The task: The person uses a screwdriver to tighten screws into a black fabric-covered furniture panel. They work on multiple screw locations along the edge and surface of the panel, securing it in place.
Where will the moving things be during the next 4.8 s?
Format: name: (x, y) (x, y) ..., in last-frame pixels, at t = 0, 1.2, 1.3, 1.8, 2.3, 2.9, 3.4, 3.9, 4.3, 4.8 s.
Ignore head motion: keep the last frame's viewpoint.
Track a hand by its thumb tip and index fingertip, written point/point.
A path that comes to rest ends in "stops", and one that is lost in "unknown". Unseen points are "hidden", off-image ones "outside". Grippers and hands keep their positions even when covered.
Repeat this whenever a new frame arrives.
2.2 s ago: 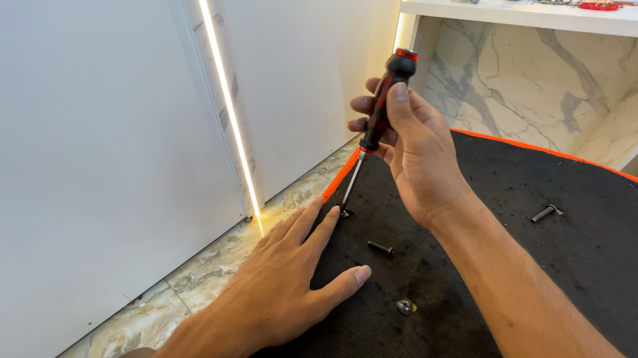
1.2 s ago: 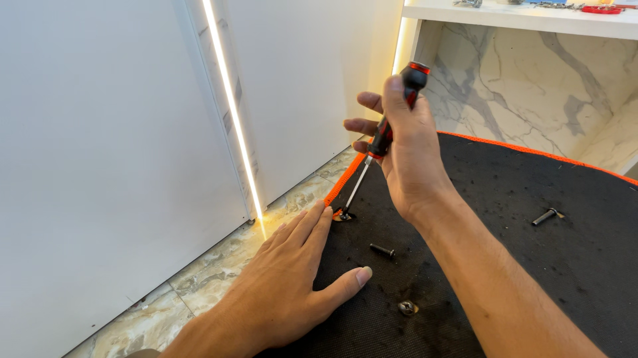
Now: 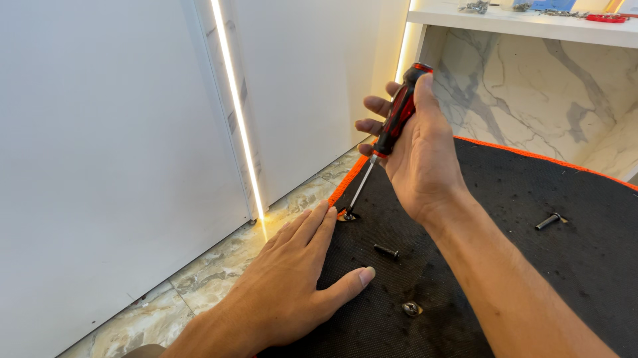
right hand: (429, 75)/(385, 84) (417, 89)/(378, 95) (408, 89)/(385, 101) (422, 95)/(398, 99) (416, 91)/(382, 96) (412, 94)/(390, 106) (424, 92)/(381, 100) (407, 94)/(380, 99) (402, 97)/(371, 99) (400, 99)/(399, 107)

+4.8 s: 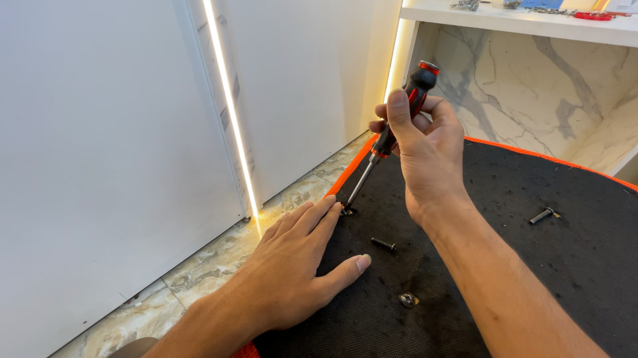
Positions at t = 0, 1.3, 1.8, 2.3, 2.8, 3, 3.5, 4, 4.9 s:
red and black screwdriver: (389, 136) (511, 182) outside outside (636, 285) (633, 282) (618, 276) (618, 233) outside
black screw: (541, 215) (541, 215) (541, 215) (547, 212) (553, 209) (547, 196) (577, 202) (565, 207) (548, 197)
black screw: (347, 208) hidden (362, 203) stops
left hand: (360, 264)/(331, 207) (384, 250)/(369, 197) (577, 245)/(546, 179) (562, 223)/(549, 215) (550, 212)/(545, 205) (541, 197)/(540, 199) (582, 215)/(567, 205) (571, 214)/(558, 210) (557, 205)/(552, 196)
right hand: (399, 90)/(398, 99) (554, 105)/(535, 128) outside outside outside outside outside outside outside

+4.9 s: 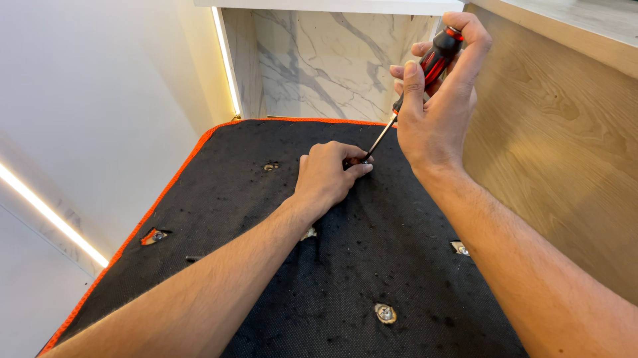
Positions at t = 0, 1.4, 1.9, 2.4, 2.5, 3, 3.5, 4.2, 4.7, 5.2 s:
red and black screwdriver: (411, 93) (395, 88) (391, 97) (375, 97) (378, 98) (365, 99) (371, 99) (378, 102) (377, 102) (391, 103)
left hand: (368, 168)/(365, 160) (365, 166)/(363, 160) (365, 166)/(361, 162) (362, 167)/(356, 162) (359, 166)/(354, 164) (358, 177)/(352, 169) (359, 180)/(350, 170) (360, 181)/(350, 169) (361, 183)/(349, 168) (366, 182)/(352, 160)
right hand: (413, 64)/(446, 31) (388, 60)/(417, 20) (379, 72)/(412, 31) (363, 86)/(382, 31) (368, 87)/(385, 28) (356, 97)/(367, 31) (361, 91)/(377, 28) (366, 88)/(389, 33) (369, 95)/(388, 31) (384, 97)/(417, 39)

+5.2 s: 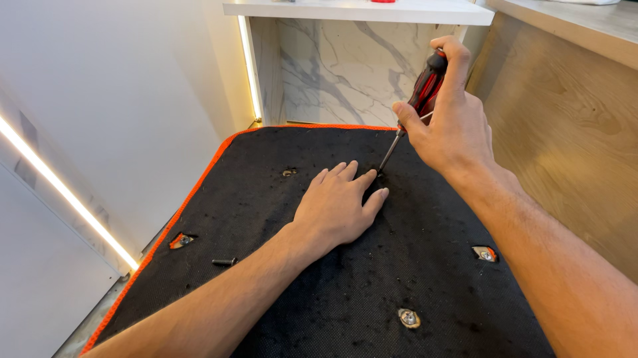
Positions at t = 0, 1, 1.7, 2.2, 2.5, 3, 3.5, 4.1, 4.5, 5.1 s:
red and black screwdriver: (413, 111) (406, 115) (404, 122) (395, 123) (397, 122) (394, 118) (398, 120) (412, 121) stops
left hand: (386, 191)/(371, 168) (416, 286)/(391, 226) (407, 278)/(387, 226) (403, 274)/(385, 226) (405, 273)/(386, 225) (406, 267)/(383, 222) (399, 238)/(374, 196) (413, 214)/(385, 182) stops
right hand: (405, 106)/(442, 48) (400, 106)/(428, 50) (396, 122)/(423, 62) (385, 115)/(405, 54) (387, 113)/(412, 56) (387, 113)/(406, 55) (392, 109)/(419, 58) (437, 93)/(410, 100) (431, 90)/(403, 102) (425, 91)/(401, 105)

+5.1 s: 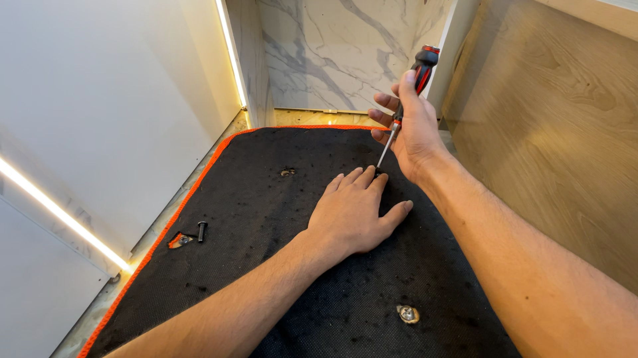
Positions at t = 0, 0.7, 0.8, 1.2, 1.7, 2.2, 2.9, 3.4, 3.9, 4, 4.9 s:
red and black screwdriver: (403, 107) (396, 105) (393, 105) (393, 104) (395, 106) (394, 108) (388, 105) (389, 105) (390, 105) (397, 106) (392, 103)
left hand: (406, 206)/(378, 175) (406, 206)/(379, 174) (406, 206)/(379, 174) (404, 204)/(373, 163) (398, 198)/(367, 170) (396, 198)/(366, 169) (398, 201)/(366, 169) (398, 201)/(367, 171) (399, 201)/(367, 171) (398, 202)/(367, 171) (387, 203)/(365, 169)
right hand: (417, 74)/(393, 90) (411, 75)/(386, 89) (413, 76)/(383, 88) (406, 78)/(384, 85) (400, 79)/(388, 92) (410, 83)/(386, 93) (392, 82)/(375, 89) (408, 82)/(380, 87) (389, 87)/(384, 95) (400, 86)/(387, 95) (406, 80)/(384, 88)

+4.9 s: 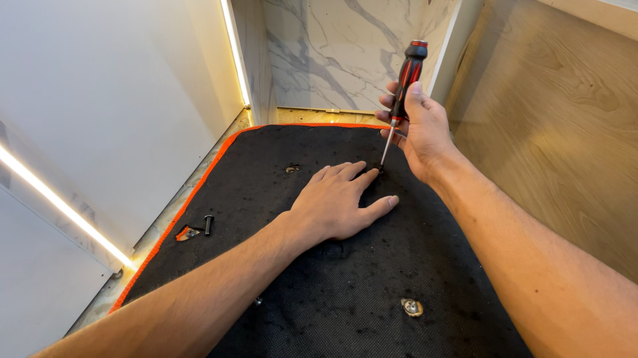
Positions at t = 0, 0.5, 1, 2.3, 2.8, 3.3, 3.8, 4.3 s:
left hand: (394, 202)/(372, 169) (390, 198)/(362, 167) stops
right hand: (414, 81)/(392, 89) (414, 81)/(389, 93) (405, 78)/(382, 86) (409, 76)/(392, 86) (413, 72)/(392, 85) (422, 76)/(397, 85) (427, 75)/(401, 84) (407, 80)/(395, 89)

